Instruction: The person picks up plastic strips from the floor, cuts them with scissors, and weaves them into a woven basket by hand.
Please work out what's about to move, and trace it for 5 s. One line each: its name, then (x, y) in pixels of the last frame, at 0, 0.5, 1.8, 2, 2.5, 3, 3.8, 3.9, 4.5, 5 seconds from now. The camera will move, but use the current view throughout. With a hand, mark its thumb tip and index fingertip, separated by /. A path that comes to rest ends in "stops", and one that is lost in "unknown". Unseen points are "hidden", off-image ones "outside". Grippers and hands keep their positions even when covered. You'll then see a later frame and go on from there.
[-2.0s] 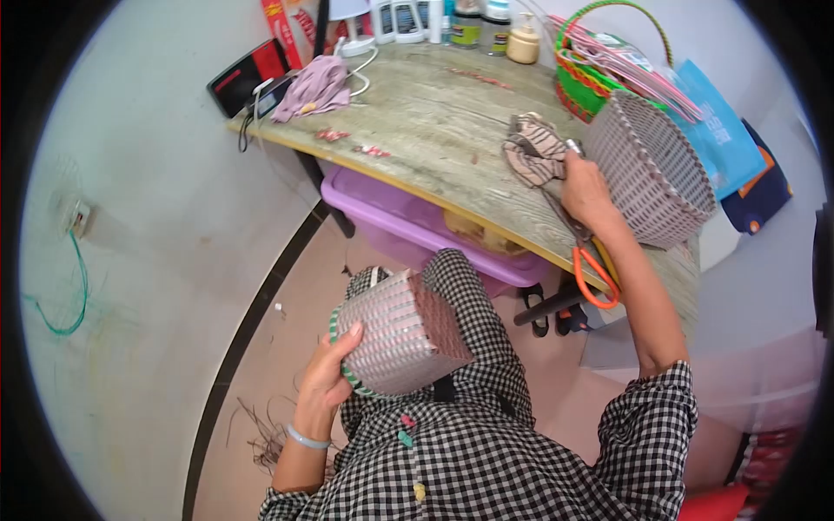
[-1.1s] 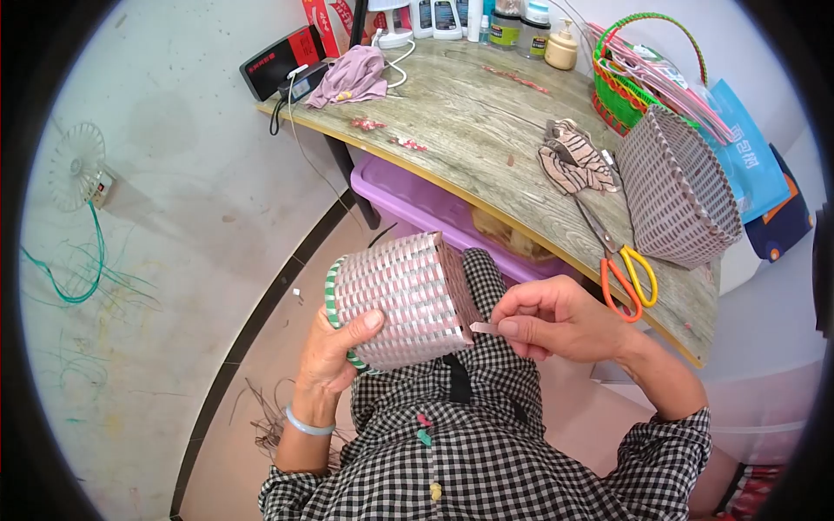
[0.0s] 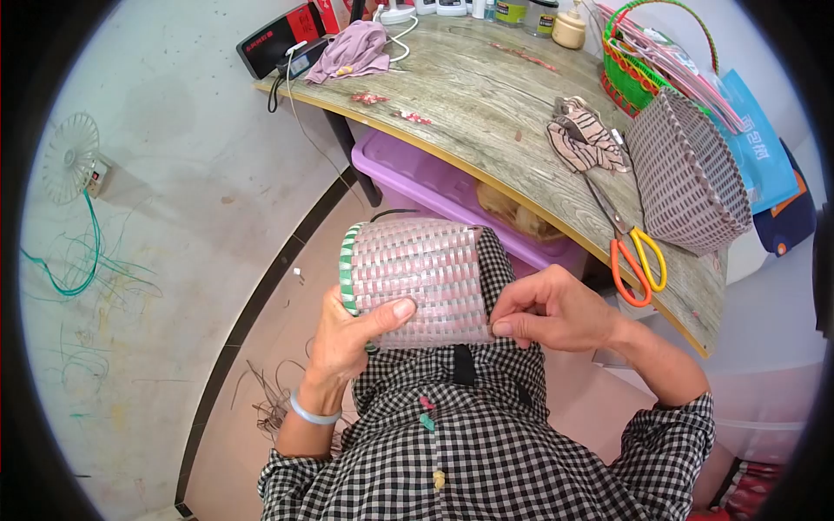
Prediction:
pink woven basket with green-and-white rim: (417, 283) (420, 282) (426, 289) (429, 294) (430, 299) (422, 301) (431, 289) (421, 244) (473, 49) (475, 48)
short pinkish-brown plastic strip: (493, 324) (492, 320) (485, 311) (483, 309) (483, 319) (461, 323) (457, 310) (456, 290) (532, 72) (525, 70)
left hand: (412, 310)/(408, 268) (415, 297)/(414, 267) (425, 288)/(422, 265) (426, 283)/(424, 264) (427, 293)/(356, 245) (433, 321)/(381, 253) (432, 310)/(390, 239) (423, 282)/(376, 196) (479, 48)/outside (481, 50)/outside
right hand: (500, 330)/(496, 331) (503, 323)/(496, 327) (491, 317)/(497, 323) (492, 312)/(498, 320) (487, 319)/(490, 328) (468, 323)/(471, 335) (461, 310)/(468, 323) (459, 290)/(465, 306) (543, 68)/(533, 79) (531, 65)/(535, 77)

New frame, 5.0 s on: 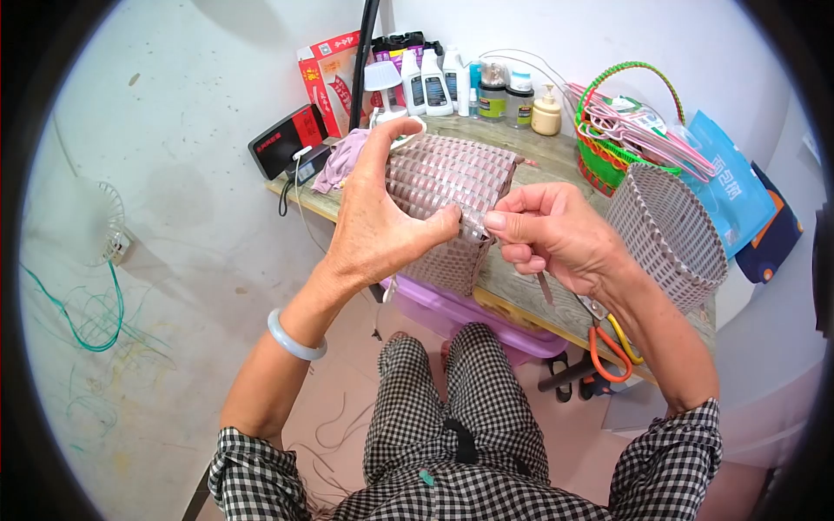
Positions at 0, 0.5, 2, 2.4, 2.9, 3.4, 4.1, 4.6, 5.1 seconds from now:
pink woven basket with green-and-white rim: (446, 206) (445, 206) (470, 211) (467, 211) (468, 210) stops
short pinkish-brown plastic strip: (485, 221) (508, 204) (537, 191) stops
left hand: (449, 210)/(415, 130) (451, 208)/(384, 127) (476, 188)/(456, 174) (472, 187)/(453, 176) unknown
right hand: (488, 220)/(494, 224) (510, 196)/(519, 200) (541, 213)/(551, 214) (540, 209)/(538, 207) (542, 205)/(549, 221) (535, 204)/(543, 211) (531, 198)/(538, 210) (534, 202)/(540, 216) (533, 204)/(541, 217)

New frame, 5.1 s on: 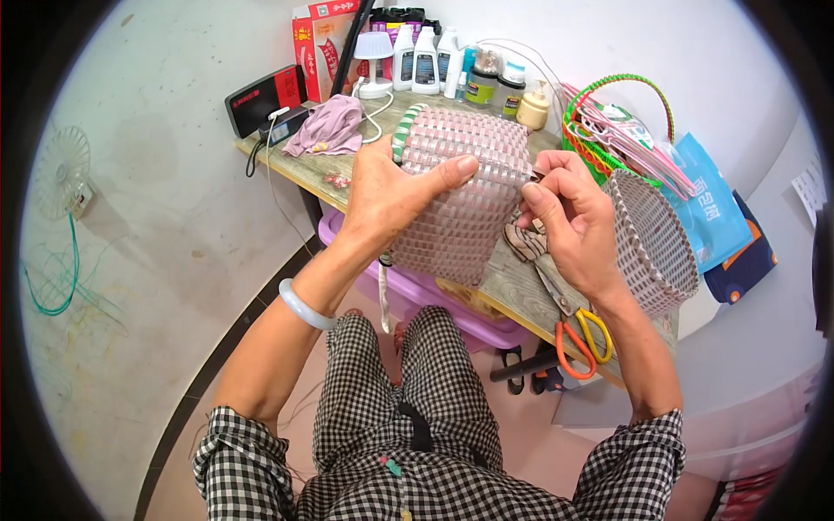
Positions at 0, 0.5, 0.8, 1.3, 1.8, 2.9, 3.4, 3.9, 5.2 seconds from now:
pink woven basket with green-and-white rim: (461, 190) (465, 191) (462, 192) (465, 188) (459, 186) (477, 180) (478, 180) (479, 179) (491, 180)
short pinkish-brown plastic strip: (536, 176) (537, 175) (537, 181) (537, 180) (525, 190) (533, 196) (530, 204) (534, 206) (545, 215)
left hand: (474, 165)/(454, 152) (480, 165)/(460, 151) (473, 166)/(453, 156) (472, 168)/(417, 110) (483, 197)/(442, 130) (486, 211)/(468, 148) (483, 214)/(467, 152) (488, 212)/(472, 150) (506, 225)/(486, 161)
right hand: (527, 189)/(532, 204) (529, 186)/(532, 200) (527, 197)/(538, 209) (529, 200)/(543, 208) (517, 206)/(529, 213) (520, 212)/(534, 217) (527, 226)/(537, 234) (527, 224)/(538, 228) (532, 235)/(539, 239)

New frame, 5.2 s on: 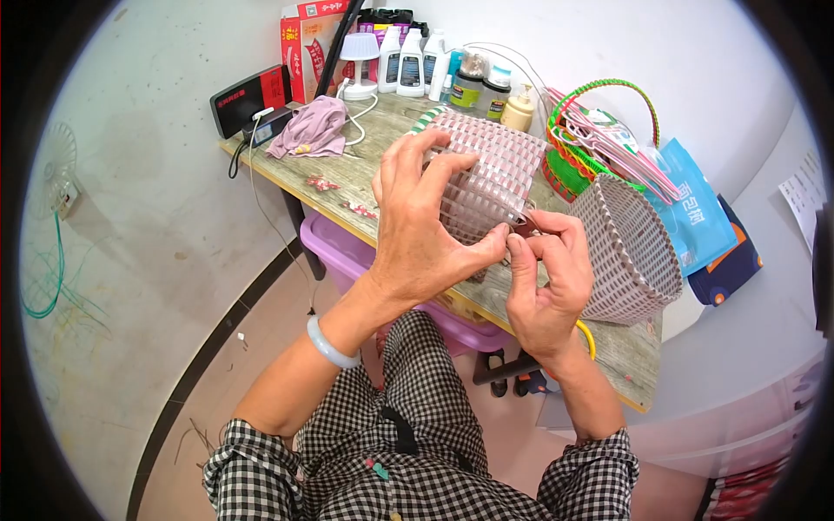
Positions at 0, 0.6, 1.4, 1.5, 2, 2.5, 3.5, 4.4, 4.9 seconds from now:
pink woven basket with green-and-white rim: (476, 185) (469, 189) (474, 206) (480, 210) (483, 213) (480, 206) (482, 202) (488, 213) (493, 213)
short pinkish-brown plastic strip: (529, 220) (527, 217) (552, 211) (558, 216) (558, 216) (546, 222) (543, 234) (551, 241) (547, 247)
left hand: (490, 230)/(470, 165) (458, 197)/(431, 161) (481, 195)/(458, 165) (488, 201)/(463, 170) (486, 195)/(422, 121) (493, 225)/(461, 152) (484, 237)/(467, 168) (489, 240)/(474, 174) (483, 242)/(472, 175)
right hand: (516, 239)/(523, 244) (514, 235)/(525, 245) (542, 228)/(549, 239) (542, 229)/(551, 242) (545, 229)/(557, 240) (531, 236)/(546, 244) (527, 263)/(539, 260) (542, 265)/(552, 266) (538, 275)/(548, 273)

